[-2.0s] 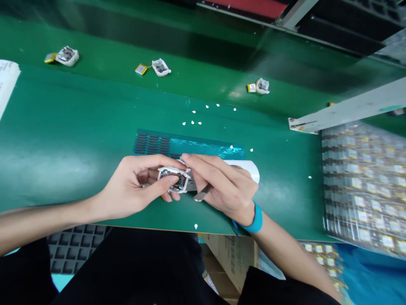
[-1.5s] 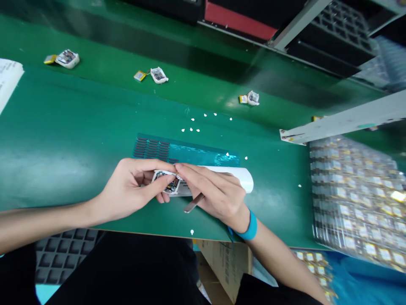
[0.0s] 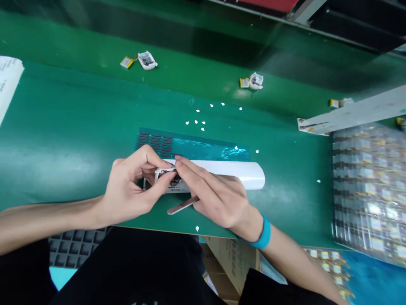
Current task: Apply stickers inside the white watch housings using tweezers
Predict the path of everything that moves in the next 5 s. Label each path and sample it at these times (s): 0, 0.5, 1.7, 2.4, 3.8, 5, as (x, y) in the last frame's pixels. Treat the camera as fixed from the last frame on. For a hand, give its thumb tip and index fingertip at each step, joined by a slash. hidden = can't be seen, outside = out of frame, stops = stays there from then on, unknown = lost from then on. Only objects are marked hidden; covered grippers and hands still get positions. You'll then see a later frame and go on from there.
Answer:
metal tweezers: (189, 202) (205, 176) (210, 155) (235, 150) (220, 158) (209, 167)
white watch housing with battery: (166, 176) (168, 180) (175, 179) (173, 181) (179, 186) (171, 167)
left hand: (177, 174)/(167, 174) (176, 178)/(170, 176) (175, 178)/(177, 178) (178, 180)/(185, 181) (180, 191)/(194, 184) (166, 165)/(173, 168)
right hand: (191, 183)/(173, 166) (176, 173)/(178, 173) (188, 160)/(194, 174) (215, 148)/(208, 162) (193, 161)/(189, 173) (193, 162)/(183, 160)

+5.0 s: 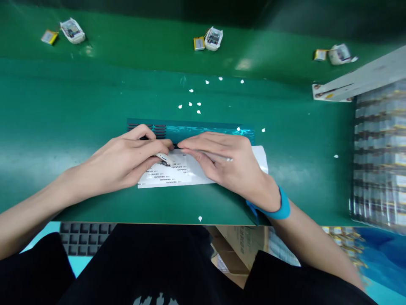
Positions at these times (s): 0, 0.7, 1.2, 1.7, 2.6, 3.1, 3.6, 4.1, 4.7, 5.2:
metal tweezers: (206, 154) (222, 170) (209, 132) (212, 130) (201, 202) (201, 202) (210, 182) (216, 190) (190, 147) (172, 136)
white watch housing with battery: (165, 159) hidden (161, 152) (161, 158) (118, 143) (129, 147) hidden (78, 53) (2, 22) (2, 22)
white watch housing with battery: (72, 31) (72, 31) (72, 31) (72, 31) (72, 31) (72, 31) (72, 31) (72, 31) (6, 22) (8, 27)
blue film with black stickers: (190, 134) (190, 134) (190, 134) (190, 134) (190, 134) (190, 134) (190, 134) (190, 134) (190, 134) (174, 127)
left hand: (159, 158)/(168, 160) (144, 120)/(148, 129) (160, 152)/(167, 150) (162, 155)/(170, 153) (162, 146)/(135, 146) (161, 144)/(149, 142) (160, 142)/(152, 129) (110, 71)/(96, 57) (21, 11)/(19, 30) (46, 33)/(25, 30)
right hand: (188, 151)/(177, 150) (193, 154)/(174, 149) (188, 135)/(178, 132) (191, 130)/(177, 127) (176, 174)/(161, 170) (176, 178)/(159, 174) (181, 167)/(158, 161) (188, 170)/(168, 169) (179, 149)/(172, 144) (163, 142)/(160, 140)

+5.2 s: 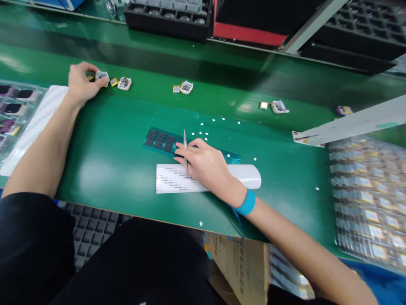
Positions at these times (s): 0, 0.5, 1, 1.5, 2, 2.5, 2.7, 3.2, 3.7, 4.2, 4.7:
metal tweezers: (186, 154) (200, 163) (187, 164) (191, 165) (205, 169) (205, 173) (206, 173) (224, 149) (203, 168) (199, 173) (203, 180)
white watch housing with battery: (102, 78) (94, 80) (134, 142) (159, 142) (177, 158) (174, 173) (173, 174) (172, 173) (173, 170) stops
blue film with black stickers: (189, 147) (200, 157) (200, 156) (205, 159) stops
left hand: (114, 78)/(100, 74) (95, 65)/(94, 68) (156, 133)/(160, 138) (167, 142)/(178, 142) (180, 157)/(185, 158) (184, 172)/(187, 172) (184, 174)/(187, 173) (181, 173)/(185, 174) (180, 173)/(181, 166) (178, 175)/(181, 165) (177, 170)/(176, 167)
right hand: (178, 157)/(175, 156) (194, 162)/(192, 167) (173, 190)/(172, 155) (174, 182)/(177, 153) (187, 168)/(184, 166) (189, 170)/(185, 164) (190, 171)/(184, 164) (212, 152)/(205, 132) (192, 175)/(180, 167) (193, 174)/(181, 168) (187, 172)/(180, 167)

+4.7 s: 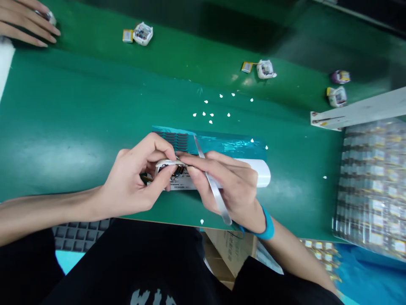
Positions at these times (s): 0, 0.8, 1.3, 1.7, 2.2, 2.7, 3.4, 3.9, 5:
metal tweezers: (211, 181) (254, 138) (229, 155) (222, 157) (239, 149) (234, 149) (233, 147) (314, 142) (224, 167)
white watch housing with battery: (170, 169) hidden hidden hidden hidden (183, 178) (183, 177) (179, 168) (186, 170)
white sticker sheet: (211, 174) (207, 173) (203, 173) (201, 174) (204, 173) (210, 176) stops
left hand: (175, 166)/(173, 164) (176, 188)/(189, 191) (177, 177)/(185, 181) (177, 177)/(184, 183) (179, 177)/(184, 180) (187, 194)/(197, 176) (184, 192)/(199, 175) (179, 167)/(190, 162) (181, 170)/(192, 167)
right hand: (188, 169)/(179, 163) (239, 128)/(222, 164) (212, 159)/(211, 177) (206, 162)/(208, 180) (228, 146)/(220, 160) (217, 144)/(202, 163) (215, 142)/(201, 160) (335, 126)/(265, 165) (213, 158)/(202, 163)

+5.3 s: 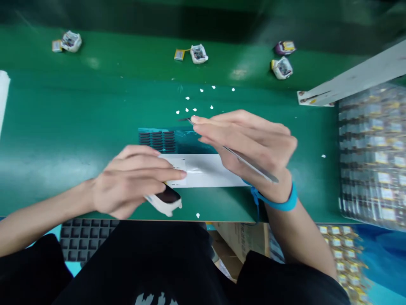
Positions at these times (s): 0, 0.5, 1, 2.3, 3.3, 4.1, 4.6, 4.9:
metal tweezers: (233, 153) (206, 192) (189, 194) (201, 188) (200, 198) (199, 192) (205, 182) (206, 182)
white watch housing with battery: hidden (117, 125) hidden (107, 120) (33, 37) (22, 16) stops
white watch housing with battery: (71, 41) (71, 41) (71, 41) (71, 41) (71, 41) (103, 112) stops
white watch housing with battery: (199, 54) (199, 54) (199, 54) (199, 54) (199, 54) (199, 54) (169, 55) (152, 56)
left hand: (160, 180)/(168, 187) (146, 128)/(143, 135) (152, 141)/(134, 146) (158, 141)/(146, 132) (56, 48)/(37, 43) (125, 88)/(126, 85) unknown
right hand: (208, 139)/(190, 135) (183, 167)/(171, 158) (175, 171)/(160, 165) (178, 167)/(160, 162) (182, 174)/(168, 165) (179, 168)/(171, 160) (179, 159)/(172, 149) (180, 162)/(173, 148)

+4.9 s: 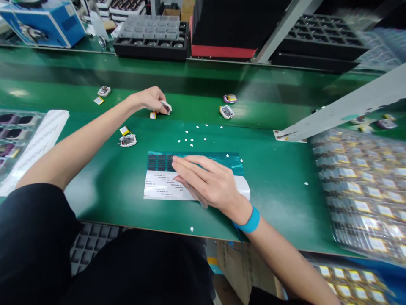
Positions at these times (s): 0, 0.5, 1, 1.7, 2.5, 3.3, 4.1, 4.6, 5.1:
metal tweezers: (195, 192) (198, 181) (191, 192) (193, 193) (195, 176) (177, 190) (195, 167) (206, 156) (201, 158)
white watch housing with battery: (165, 107) (170, 168) (164, 172) (164, 175) (164, 168) (161, 171) (168, 173) hidden hidden
left hand: (170, 114)/(167, 110) (177, 173)/(183, 173) (170, 171)/(178, 169) (174, 176)/(175, 175) (170, 172)/(172, 168) (169, 175)/(163, 173) (175, 177)/(172, 173) (172, 185)/(177, 185) (173, 185)/(179, 182)
right hand: (177, 176)/(173, 166) (182, 170)/(178, 161) (176, 177)/(172, 173) (182, 174)/(175, 168) (195, 161)/(179, 151) (185, 176)/(168, 165) (176, 164)/(174, 175) (191, 149)/(192, 168) (185, 154)/(189, 169)

